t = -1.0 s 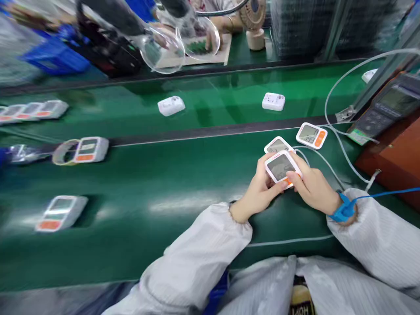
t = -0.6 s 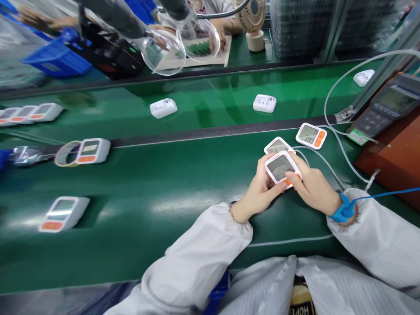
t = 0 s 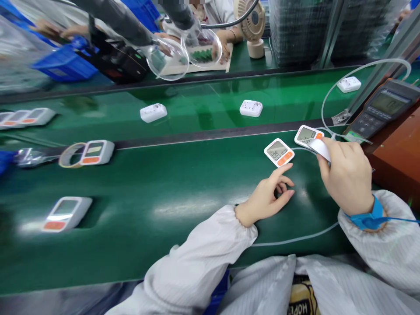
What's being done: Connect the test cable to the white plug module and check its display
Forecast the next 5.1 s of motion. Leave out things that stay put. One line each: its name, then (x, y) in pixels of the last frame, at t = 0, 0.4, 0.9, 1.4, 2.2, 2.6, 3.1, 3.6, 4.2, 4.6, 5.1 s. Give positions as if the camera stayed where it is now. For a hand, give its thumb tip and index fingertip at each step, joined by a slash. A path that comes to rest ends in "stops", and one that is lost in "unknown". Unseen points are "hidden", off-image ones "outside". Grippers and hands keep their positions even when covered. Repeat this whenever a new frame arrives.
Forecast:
white monitor with orange buttons: (320, 149) (306, 165) (310, 164) (314, 163) stops
white monitor with orange buttons: (67, 214) (67, 214) (67, 214) (67, 214) (110, 192) (229, 164) (257, 161) (278, 178) stops
thin translucent test cable: (310, 235) (310, 235) (310, 235) (296, 239) (268, 198) (292, 210) (306, 190) (306, 222) (303, 228) stops
left hand: (291, 193)/(293, 166) (290, 189)/(295, 183) (291, 189)/(295, 187) (262, 165)/(264, 167) (135, 186)/(112, 173) (241, 179)/(237, 161) (246, 156)/(250, 141) (273, 171)/(286, 162) (274, 174)/(287, 164) (271, 174)/(287, 164) (275, 176)/(288, 163)
right hand: (320, 153)/(321, 142) (306, 170)/(308, 159) (308, 163)/(316, 152) (273, 239)/(277, 215) (275, 208)/(264, 202) (281, 211)/(266, 198) (291, 184)/(284, 183) (291, 179)/(289, 183) (291, 183)/(288, 187) stops

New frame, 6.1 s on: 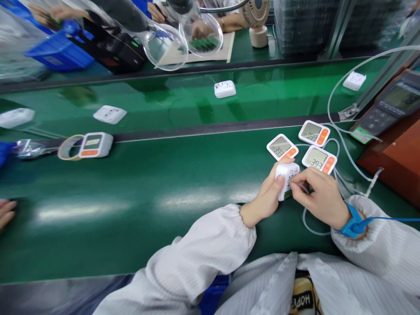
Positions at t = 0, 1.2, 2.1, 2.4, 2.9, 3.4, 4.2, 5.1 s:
white monitor with orange buttons: (287, 180) (289, 180) (286, 181) (287, 181) (285, 179) (278, 176) (288, 168) (289, 168)
thin translucent test cable: (308, 228) (310, 231) (308, 233) (307, 233) (307, 231) (308, 225) (310, 215) (311, 215)
left hand: (282, 175)/(293, 161) (292, 193)/(296, 162) (282, 180)/(292, 164) (283, 181)/(292, 163) (280, 178)/(290, 160) (283, 170)/(277, 157) (293, 183)/(286, 151) (294, 183)/(286, 152)
right hand: (296, 182)/(295, 190) (297, 186)/(299, 191) (296, 185)/(296, 192) (296, 184)/(297, 193) (296, 182)/(294, 189) (282, 195)/(284, 161) (297, 173)/(294, 150) (298, 173)/(296, 150)

